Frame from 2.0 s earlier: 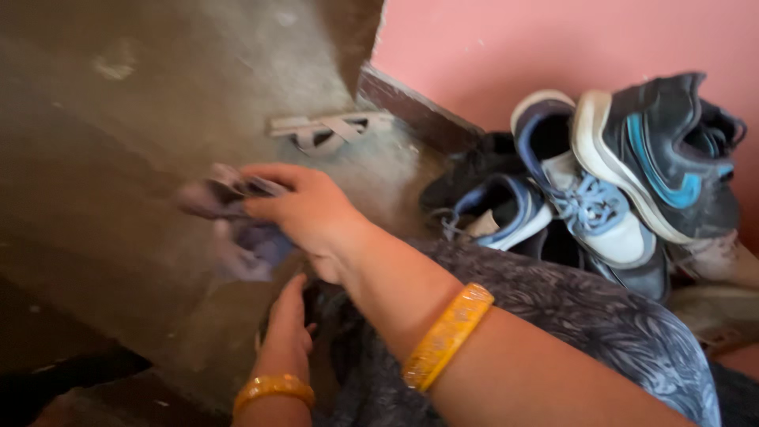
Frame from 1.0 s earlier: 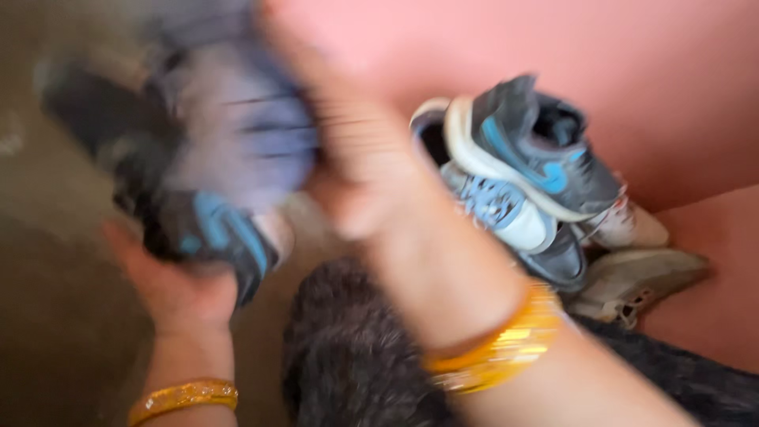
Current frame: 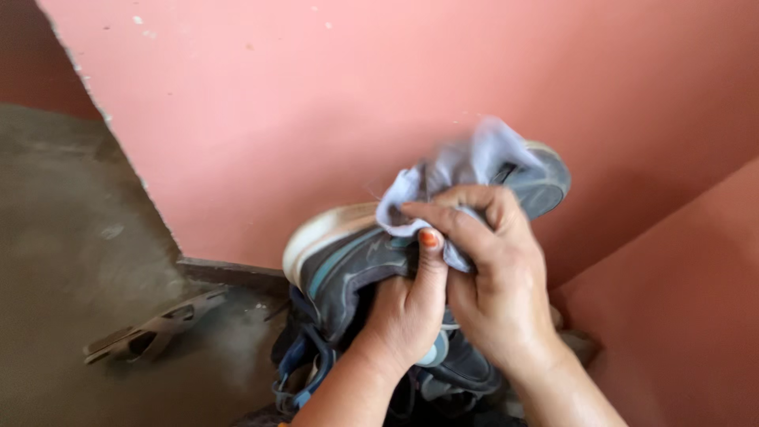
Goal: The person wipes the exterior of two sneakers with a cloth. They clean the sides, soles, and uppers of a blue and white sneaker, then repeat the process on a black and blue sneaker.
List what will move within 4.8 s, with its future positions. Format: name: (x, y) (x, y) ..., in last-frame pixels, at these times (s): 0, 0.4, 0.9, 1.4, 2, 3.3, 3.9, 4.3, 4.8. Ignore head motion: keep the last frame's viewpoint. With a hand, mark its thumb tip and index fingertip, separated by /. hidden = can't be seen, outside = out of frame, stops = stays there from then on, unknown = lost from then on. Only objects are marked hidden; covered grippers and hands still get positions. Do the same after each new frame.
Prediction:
lavender cloth: (463, 178) (539, 178) (507, 236) (447, 239) (422, 273) (517, 242) (464, 242) (447, 246) (463, 238)
black and blue sneaker: (409, 237) (409, 230) (430, 194) (397, 163) (356, 174) (452, 183) (386, 211) (377, 214) (416, 205)
left hand: (440, 232)/(456, 229) (414, 234)/(445, 235) (338, 207)/(409, 197) (296, 189)/(386, 163) (302, 198)/(352, 165) (380, 183)/(475, 184) (309, 237)/(358, 208) (308, 231)/(344, 206) (356, 193)/(422, 184)
right hand: (447, 258)/(431, 234) (515, 237)/(507, 193) (483, 297)/(445, 236) (441, 282)/(448, 235) (433, 304)/(431, 256) (516, 239)/(548, 198) (467, 253)/(457, 203) (448, 262)/(446, 233) (477, 286)/(466, 227)

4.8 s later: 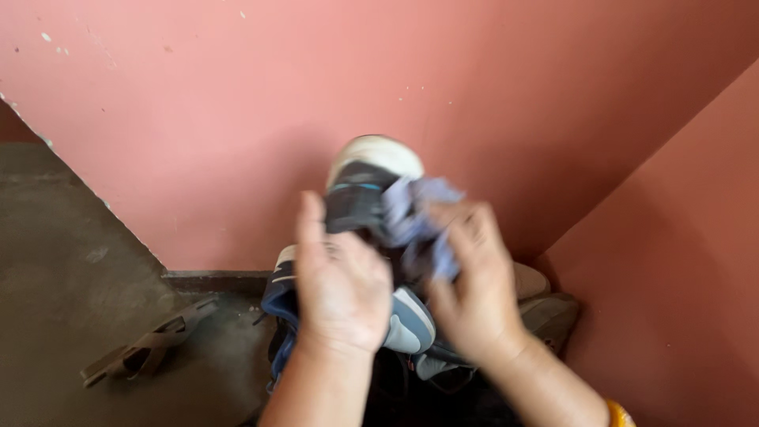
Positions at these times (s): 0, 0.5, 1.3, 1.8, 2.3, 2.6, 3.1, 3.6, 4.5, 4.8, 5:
lavender cloth: (421, 223) (387, 225) (443, 218) (437, 224) (400, 212) (449, 184) (465, 177) (424, 193) (361, 243) (514, 156) (395, 236)
black and blue sneaker: (368, 196) (373, 184) (355, 152) (389, 235) (414, 254) (424, 233) (383, 247) (393, 237) (370, 164) (417, 194) (349, 192)
left hand: (300, 191)/(373, 172) (306, 183)/(382, 179) (240, 178)/(341, 127) (453, 294)/(406, 303) (388, 196)/(395, 216) (326, 191)/(418, 199) (414, 275)/(407, 311) (403, 283)/(414, 242) (224, 203)/(322, 209) (287, 198)/(388, 189) (232, 203)/(341, 170)
right hand: (441, 270)/(421, 212) (422, 261)/(401, 213) (369, 259)/(420, 166) (437, 246)/(421, 208) (435, 252)/(403, 221) (449, 226)/(447, 176) (463, 195)/(479, 166) (440, 208)/(442, 179) (387, 273)/(381, 227) (494, 171)/(520, 122) (426, 269)/(418, 219)

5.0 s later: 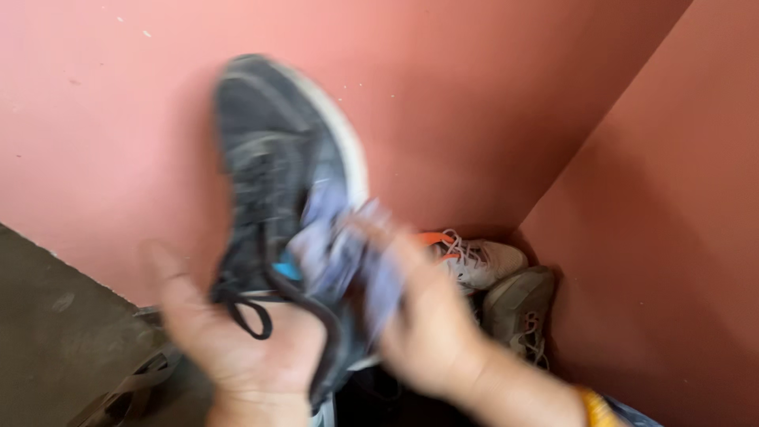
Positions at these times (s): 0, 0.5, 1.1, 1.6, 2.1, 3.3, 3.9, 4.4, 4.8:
lavender cloth: (346, 251) (367, 236) (356, 248) (409, 203) (439, 177) (370, 179) (331, 272) (385, 239) (408, 176)
black and blue sneaker: (291, 213) (343, 225) (364, 231) (324, 284) (338, 283) (305, 211) (227, 190) (324, 249) (360, 233)
left hand: (157, 251)/(277, 191) (253, 242)/(344, 210) (273, 255)/(361, 234) (376, 287)/(391, 265) (376, 298)/(390, 258) (209, 253)/(278, 178) (121, 223)/(191, 150) (291, 190)/(366, 230) (298, 234)/(395, 183)
right hand: (387, 279)/(366, 231) (363, 273)/(343, 214) (365, 309)/(325, 249) (415, 220)/(412, 192) (447, 198)/(441, 167) (380, 190)/(384, 143) (314, 330)/(287, 195) (375, 272)/(317, 200) (361, 189)/(344, 155)

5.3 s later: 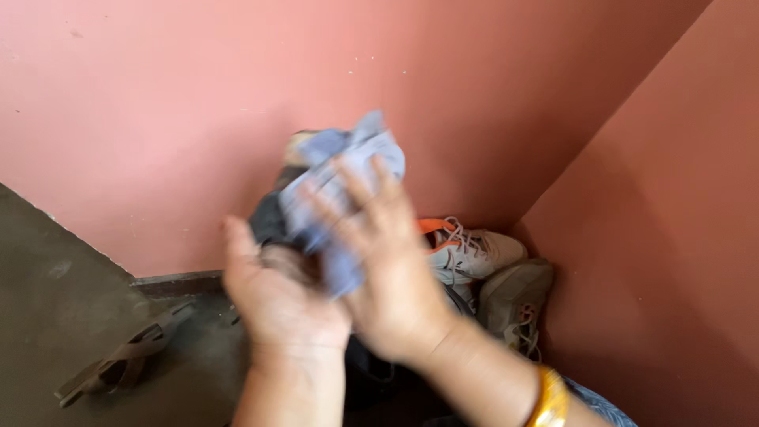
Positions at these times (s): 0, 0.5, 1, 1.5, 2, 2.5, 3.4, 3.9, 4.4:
lavender cloth: (342, 190) (374, 194) (300, 206) (328, 211) (380, 234) (386, 179) (373, 193) (357, 176) (365, 230)
black and blue sneaker: (296, 202) (308, 231) (289, 263) (288, 262) (299, 255) (317, 221) (364, 257) (330, 205) (307, 179)
left hand: (225, 220)/(297, 182) (234, 208)/(284, 199) (246, 221)/(266, 223) (241, 213)/(259, 221) (237, 213)/(253, 215) (252, 178)/(283, 182) (321, 189)/(340, 172) (279, 188)/(316, 168) (214, 203)/(251, 168)
right hand: (343, 248)/(323, 187) (377, 216)/(354, 194) (338, 224)/(326, 197) (356, 225)/(337, 188) (382, 218)/(382, 198) (400, 210)/(394, 184) (379, 208)/(369, 147) (357, 214)/(340, 145) (354, 251)/(366, 163)

